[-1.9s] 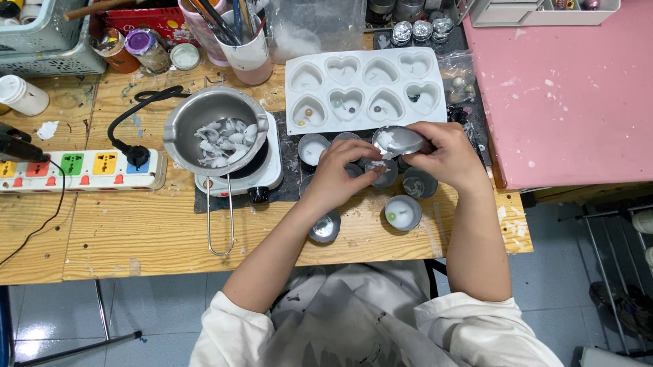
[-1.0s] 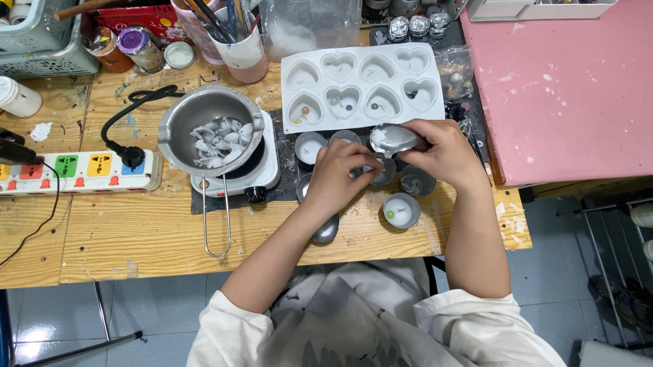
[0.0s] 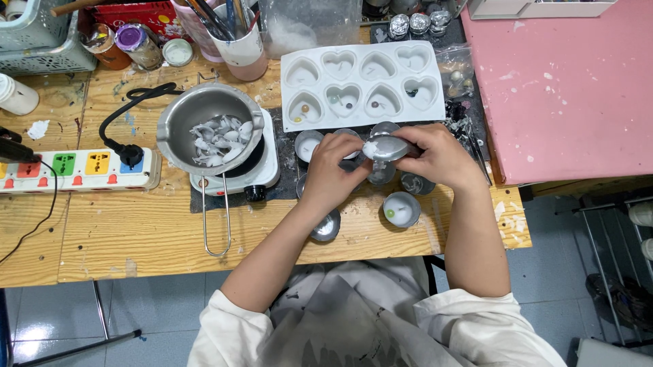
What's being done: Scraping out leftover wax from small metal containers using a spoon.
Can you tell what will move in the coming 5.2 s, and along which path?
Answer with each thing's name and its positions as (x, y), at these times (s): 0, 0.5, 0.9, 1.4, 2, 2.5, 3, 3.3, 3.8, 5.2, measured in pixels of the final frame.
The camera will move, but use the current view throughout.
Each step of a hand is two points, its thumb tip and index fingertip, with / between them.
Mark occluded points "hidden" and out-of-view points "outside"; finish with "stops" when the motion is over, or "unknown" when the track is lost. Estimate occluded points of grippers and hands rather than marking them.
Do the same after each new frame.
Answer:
metal spoon: (392, 148) (397, 140) (397, 141) (392, 144) (400, 133) (404, 115) (407, 112) (429, 113) (388, 142) (404, 133)
small silvery-white wax-coated scrap: (383, 157) (386, 157) (387, 158) (383, 160) (385, 152) (384, 148) stops
left hand: (370, 165)/(364, 149) (371, 165)/(372, 154) (375, 166)/(372, 155) (372, 163)/(367, 153) (375, 165)/(372, 155) (379, 166)/(374, 150) (383, 171)/(378, 158) (378, 174)/(379, 163) (374, 163)/(370, 157) (377, 178)/(377, 169)
right hand: (397, 164)/(392, 138) (402, 158)/(398, 134) (399, 157)/(396, 134) (397, 160)/(391, 139) (396, 147)/(390, 134) (388, 139)/(387, 135) (386, 132)/(387, 130) (400, 127)/(403, 124) (384, 158)/(386, 140) (406, 149)/(406, 131)

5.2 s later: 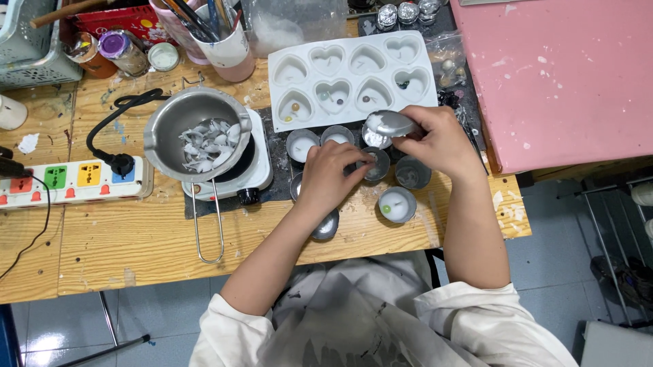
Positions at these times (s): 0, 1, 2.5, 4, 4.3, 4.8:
metal spoon: (395, 123) (446, 105) (365, 149) (353, 155) stops
small round metal tin: (349, 169) (354, 170) (328, 149) (335, 162) stops
left hand: (370, 171)/(369, 162) (375, 169)/(374, 160) (313, 127)/(344, 139) (324, 130)/(350, 136) stops
right hand: (397, 139)/(397, 121) (443, 122)/(437, 110) (390, 153)/(385, 140) (383, 163)/(377, 151) (373, 163)/(380, 162) (356, 164)/(370, 174)

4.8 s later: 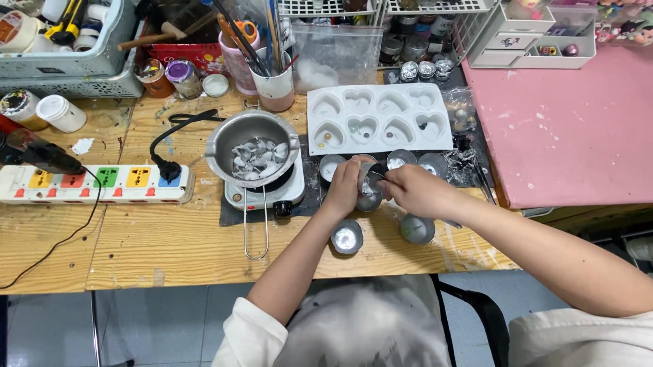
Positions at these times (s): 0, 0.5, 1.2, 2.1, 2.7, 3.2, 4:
metal spoon: (380, 174) (388, 190) (379, 184) (378, 180) (390, 191) (395, 185) (257, 123)
left hand: (355, 158)/(374, 167) (351, 153)/(372, 158) (349, 152)/(372, 163) (361, 167)/(366, 189) (352, 158)/(370, 163) (348, 154)/(365, 157) (352, 153)/(361, 177)
right hand: (380, 185)/(391, 196) (377, 183)/(385, 200) (371, 180)/(383, 202) (380, 194)/(398, 200) (379, 186)/(389, 202) (388, 179)/(395, 197) (263, 130)/(263, 107)

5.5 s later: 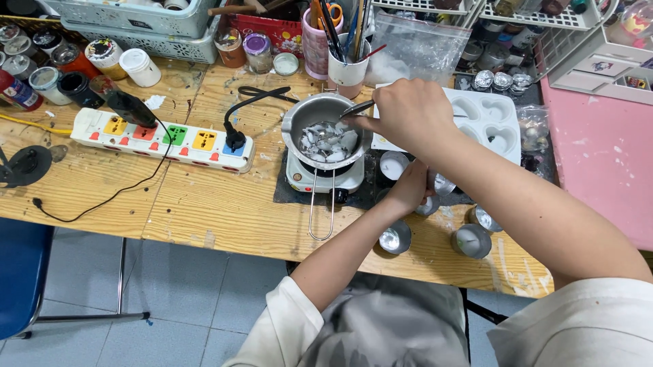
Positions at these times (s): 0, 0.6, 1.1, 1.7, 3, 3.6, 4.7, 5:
metal spoon: (356, 109) (356, 103) (355, 104) (401, 115) (444, 183) (452, 184) (452, 181) (458, 183)
small round metal tin: (442, 181) (440, 179) (440, 176) (433, 172) (436, 184) (448, 184) (444, 188) (454, 188)
left hand: (422, 152)/(430, 179) (420, 150)/(435, 171) (424, 152)/(439, 167) (419, 143)/(445, 161) (429, 157)/(440, 179) (440, 161)/(455, 172) (440, 157)/(436, 197) (449, 167)/(456, 180)
right hand: (353, 128)/(395, 114) (359, 124)/(392, 108) (368, 124)/(361, 115) (422, 124)/(417, 113) (472, 197)/(462, 186) (449, 189)/(447, 206) (474, 193)/(475, 191) (457, 191)/(462, 203)

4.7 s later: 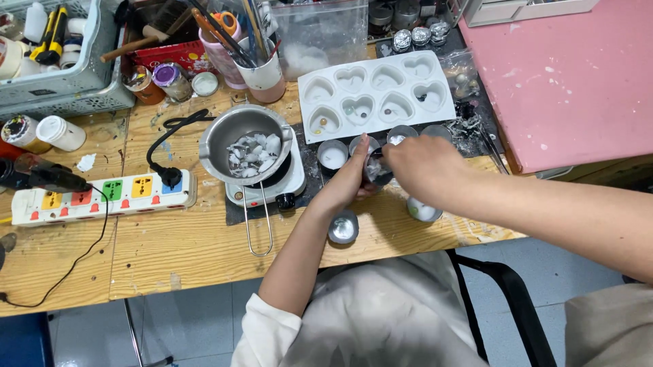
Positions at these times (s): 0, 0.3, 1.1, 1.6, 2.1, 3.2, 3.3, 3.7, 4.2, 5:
metal spoon: (379, 159) (388, 158) (401, 157) (385, 158) (398, 165) (255, 118) (251, 120) (302, 119) (368, 158) (378, 168)
small round metal tin: (377, 166) (383, 165) (388, 154) (379, 165) (384, 156) (376, 159) (374, 156) (358, 157) (370, 158) (371, 174)
left hand: (364, 138)/(373, 178) (370, 147)/(386, 156) (379, 157)/(393, 131) (365, 146)/(381, 154) (369, 148)/(389, 140) (350, 137)/(374, 157) (349, 136)/(372, 157) (335, 135)/(370, 145) (350, 138)/(365, 172) (363, 149)/(373, 173)
right hand: (401, 165)/(404, 162) (388, 166)/(399, 176) (400, 158)/(406, 178) (387, 166)/(395, 172) (395, 161)/(399, 183) (260, 138)/(271, 105) (258, 141)/(265, 105) (327, 116)/(316, 107) (406, 155)/(387, 135) (395, 180)/(392, 175)

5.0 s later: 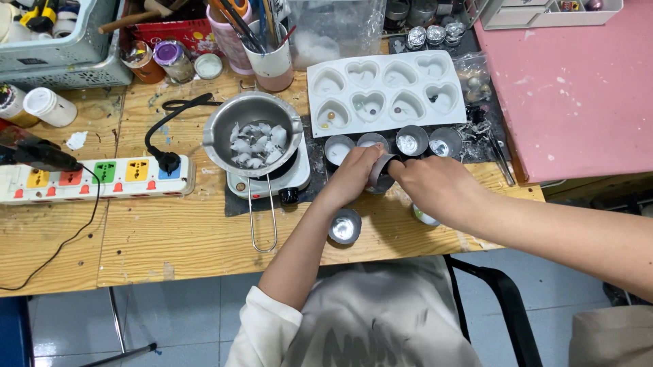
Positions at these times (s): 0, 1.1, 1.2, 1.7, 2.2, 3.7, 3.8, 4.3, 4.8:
metal spoon: (393, 165) (409, 166) (400, 153) (265, 115) (270, 113) (373, 143) (377, 140) (368, 145) (372, 156)
small round metal tin: (384, 171) (376, 148) (375, 144) hidden hidden (373, 144) (374, 139) (364, 149) (370, 161)
left hand: (377, 144)/(385, 170) (350, 139)/(374, 129) (354, 139)/(380, 133) (365, 145)/(374, 155) (366, 138)/(379, 154) (345, 123)/(382, 130) (346, 126)/(372, 120) (341, 140)/(367, 130) (357, 133)/(381, 151)
right hand: (410, 179)/(407, 174) (401, 157)/(402, 185) (390, 140)/(390, 171) (271, 142)/(271, 90) (264, 145)/(310, 106) (406, 146)/(405, 133) (412, 147)/(414, 141) (376, 154)/(396, 161) (400, 180)/(397, 170)

